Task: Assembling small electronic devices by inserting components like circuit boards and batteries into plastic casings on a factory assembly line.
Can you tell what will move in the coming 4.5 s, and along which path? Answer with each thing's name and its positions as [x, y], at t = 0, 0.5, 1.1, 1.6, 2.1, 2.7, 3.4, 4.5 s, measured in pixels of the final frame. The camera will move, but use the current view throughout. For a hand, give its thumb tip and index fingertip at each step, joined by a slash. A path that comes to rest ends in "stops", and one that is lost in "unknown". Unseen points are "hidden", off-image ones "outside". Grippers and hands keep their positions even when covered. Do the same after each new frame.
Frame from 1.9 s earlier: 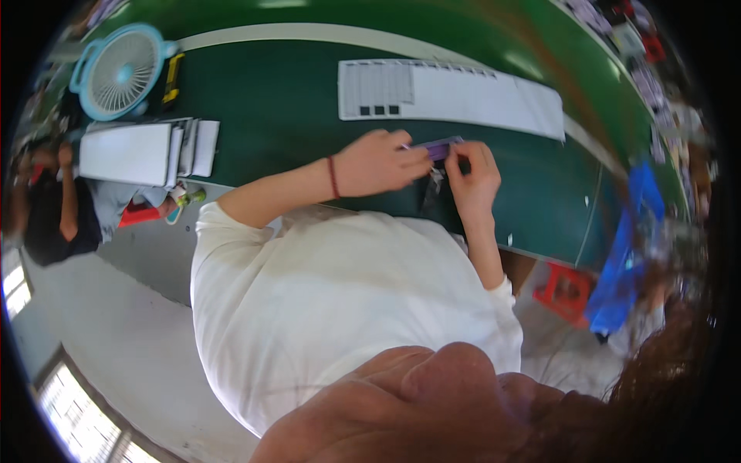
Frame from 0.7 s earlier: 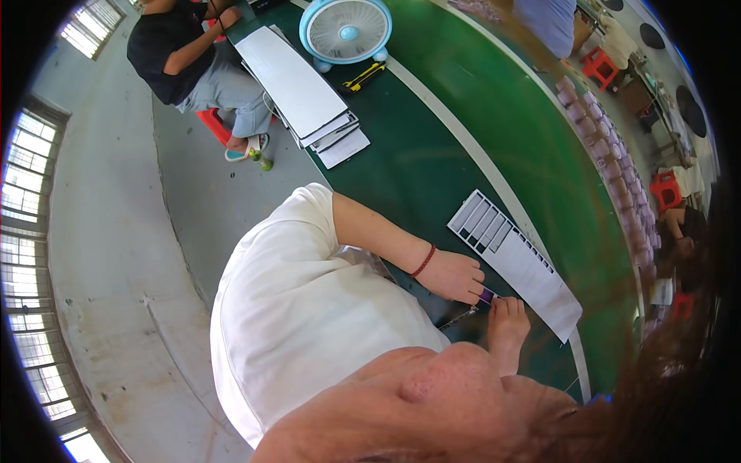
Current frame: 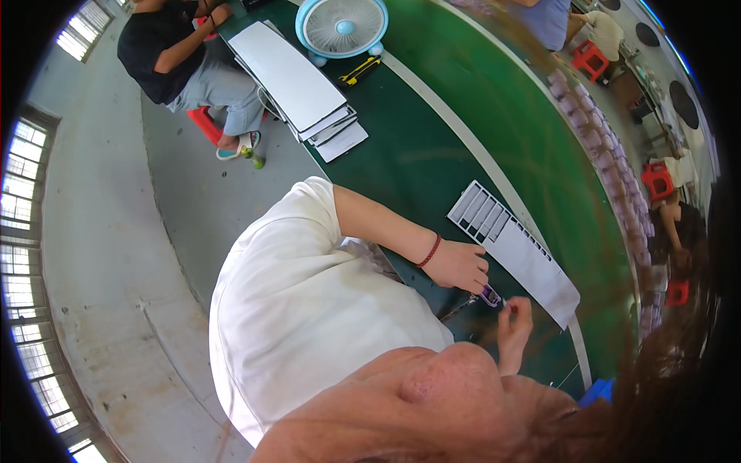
purple plastic device casing: [487, 293] [488, 295] [464, 279] [461, 278] [462, 283] [501, 222] [557, 150] [571, 178]
small black circuit board: [452, 310] [470, 311] [472, 300] [464, 291] [462, 290] hidden hidden hidden
left hand: [460, 287]/[469, 288] [467, 292]/[472, 284] [458, 281]/[463, 279] [458, 282]/[483, 276] [458, 282]/[471, 282] [493, 234]/[516, 220] [561, 170]/[568, 146] outside
right hand: [504, 311]/[508, 308] [468, 311]/[485, 294] [479, 314]/[492, 302] [471, 304]/[483, 293] [460, 307]/[477, 295] [481, 314]/[497, 304] [476, 310]/[481, 302] outside

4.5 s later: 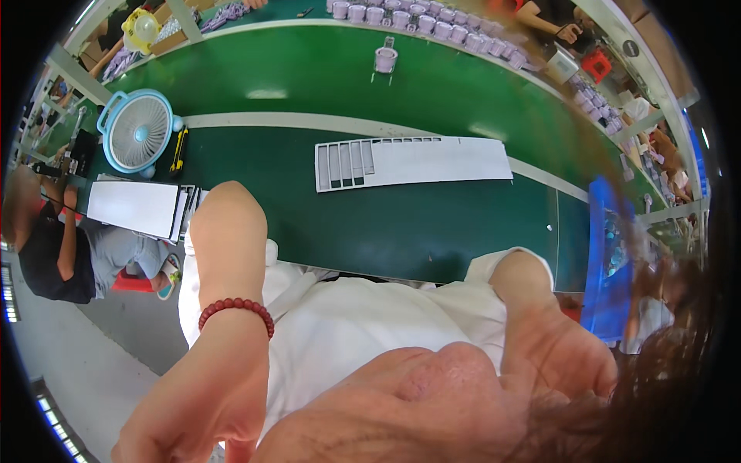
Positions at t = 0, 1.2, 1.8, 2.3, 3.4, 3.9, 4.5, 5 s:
left hand: outside [375, 265]/[393, 250] [378, 258]/[388, 245] [370, 256]/[379, 247] [433, 251]/[445, 241] [488, 262]/[501, 241] [459, 262]/[462, 261] [418, 262]/[413, 251]
right hand: [525, 454]/outside [394, 275]/[389, 268] [364, 234]/[358, 227] [357, 232]/[353, 229] [445, 97]/[446, 98] [494, 106]/[491, 112] [549, 113]/[535, 107] [500, 119]/[480, 120]

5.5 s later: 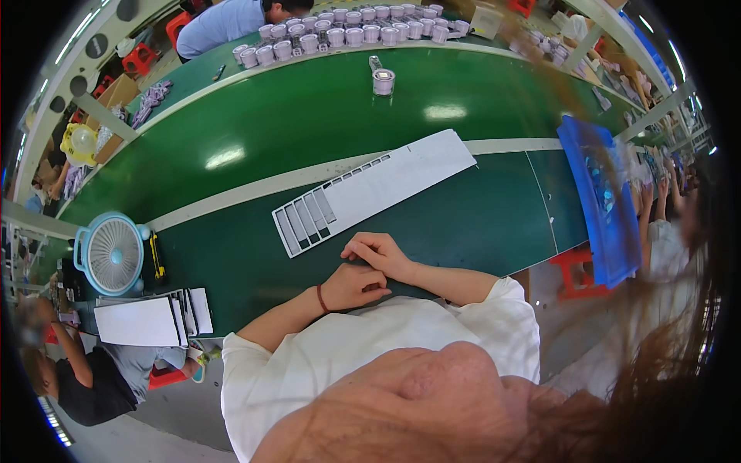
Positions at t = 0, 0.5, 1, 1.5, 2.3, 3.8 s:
left hand: [385, 295]/[378, 290] [370, 279]/[366, 278] [239, 275]/[191, 256] [240, 312]/[186, 293] [247, 389]/[193, 391] outside

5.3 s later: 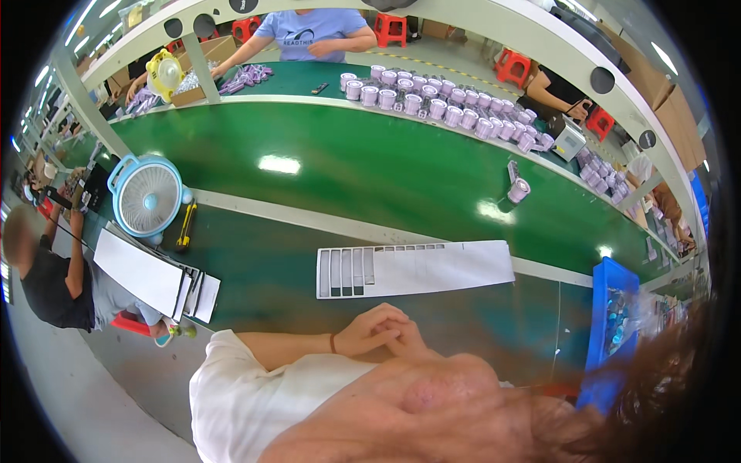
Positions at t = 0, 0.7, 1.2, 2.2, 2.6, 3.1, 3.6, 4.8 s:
left hand: [393, 335]/[404, 322] [258, 336]/[246, 288] [199, 317]/[180, 264] [231, 307]/[217, 245] [245, 307]/[236, 243] [280, 308]/[281, 246] [304, 297]/[309, 232] [209, 330]/[168, 233]

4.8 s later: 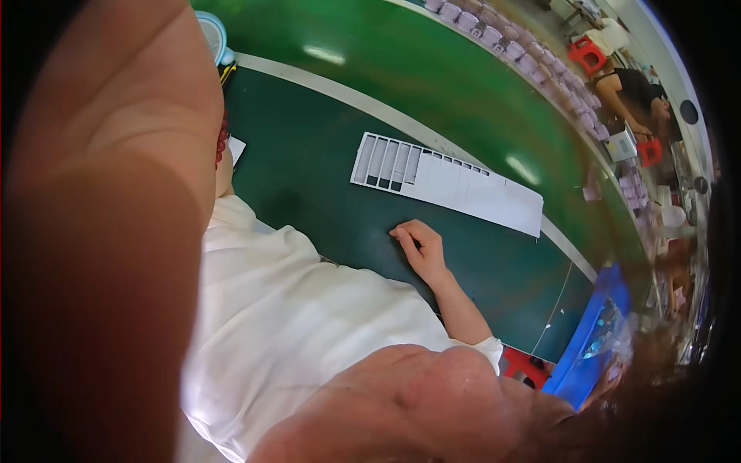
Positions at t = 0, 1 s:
left hand: [269, 156]/[262, 8] [419, 254]/[435, 237]

